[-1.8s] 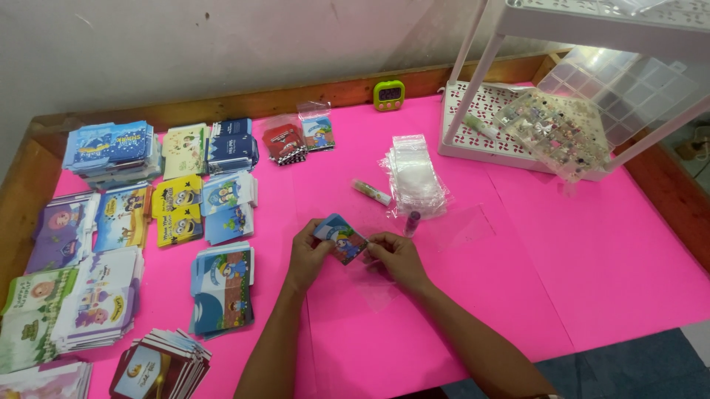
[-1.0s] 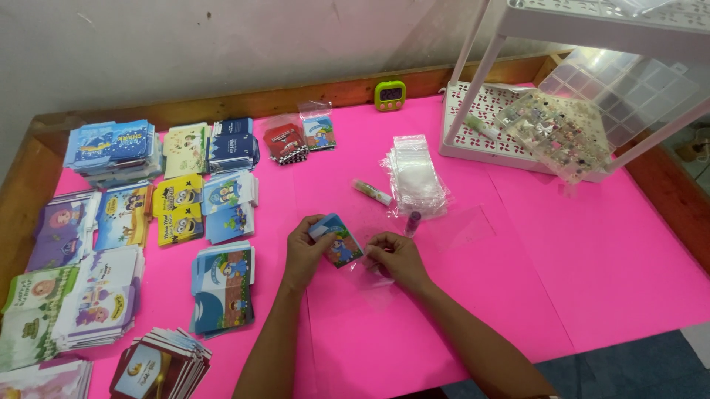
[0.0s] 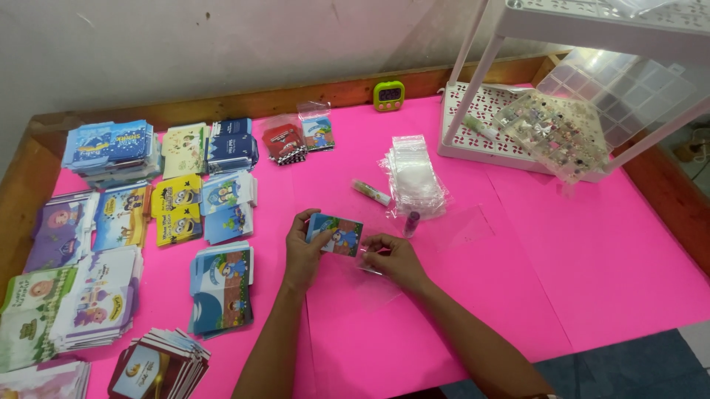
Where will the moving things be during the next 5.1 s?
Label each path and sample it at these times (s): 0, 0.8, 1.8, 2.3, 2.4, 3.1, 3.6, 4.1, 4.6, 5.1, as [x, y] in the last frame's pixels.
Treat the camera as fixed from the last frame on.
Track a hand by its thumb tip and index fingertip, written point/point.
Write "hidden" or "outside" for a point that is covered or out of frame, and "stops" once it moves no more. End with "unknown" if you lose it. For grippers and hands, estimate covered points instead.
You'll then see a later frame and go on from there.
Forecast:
blue cartoon-printed envelopes: [335, 234] [339, 245] [348, 236] [355, 244] [357, 247] [357, 249] [362, 257] [360, 255] [359, 260] [355, 265]
clear plastic sleeve: [376, 275] [374, 276] [366, 270] [365, 267] [365, 267] [365, 267] [365, 267] [361, 259] [360, 264] [355, 267]
left hand: [331, 231]/[317, 211] [335, 247]/[339, 224] [327, 234]/[327, 219] [332, 237]/[337, 227] [333, 238]/[338, 228] [334, 239]/[340, 228] [342, 239]/[347, 234] [338, 234]/[344, 235] [341, 237]/[347, 230] [345, 240]/[348, 239]
right hand: [365, 258]/[364, 245] [366, 251]/[364, 243] [369, 247]/[370, 243] [369, 245]/[370, 243] [367, 244]/[368, 242] [369, 258]/[366, 249] [366, 256]/[365, 246] [365, 271]/[360, 257] [360, 273]/[357, 260] [358, 274]/[352, 259]

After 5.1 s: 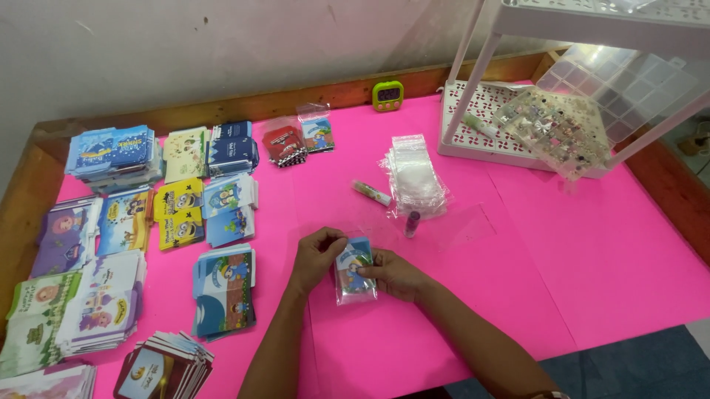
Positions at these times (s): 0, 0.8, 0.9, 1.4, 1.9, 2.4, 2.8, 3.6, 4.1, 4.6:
blue cartoon-printed envelopes: [355, 266] [355, 273] [355, 274] [357, 279] [361, 281] [361, 280] [362, 281] [360, 247] [357, 238] [354, 239]
clear plastic sleeve: [355, 267] [355, 271] [355, 272] [356, 275] [360, 277] [360, 276] [361, 277] [359, 240] [356, 231] [353, 232]
left hand: [345, 241]/[347, 239] [345, 244]/[349, 242] [346, 245]/[349, 241] [349, 248]/[351, 250] [351, 252]/[353, 252] [352, 252]/[352, 251] [352, 253]/[351, 254] [340, 244]/[335, 217] [350, 249]/[347, 244] [346, 244]/[345, 244]
right hand: [358, 274]/[352, 259] [358, 271]/[352, 261] [358, 271]/[353, 261] [358, 265]/[353, 261] [364, 257]/[358, 261] [365, 256]/[358, 261] [365, 256]/[358, 262] [361, 262]/[358, 239] [368, 246]/[368, 232] [366, 249]/[367, 242]

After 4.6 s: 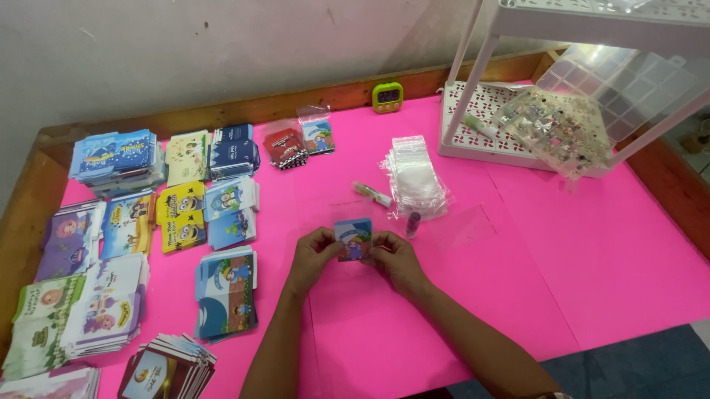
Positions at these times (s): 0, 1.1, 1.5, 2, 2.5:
blue cartoon-printed envelopes: [354, 239] [358, 231] [361, 232] [352, 225] [320, 150]
clear plastic sleeve: [353, 233] [358, 225] [361, 226] [352, 219] [319, 146]
left hand: [346, 245]/[345, 245] [345, 245]/[341, 224] [346, 248]/[346, 236] [338, 234]/[339, 229] [314, 164]/[305, 158]
right hand: [367, 250]/[368, 242] [369, 247]/[373, 236] [373, 242]/[375, 236] [382, 231]/[377, 224] [374, 244]/[365, 237]

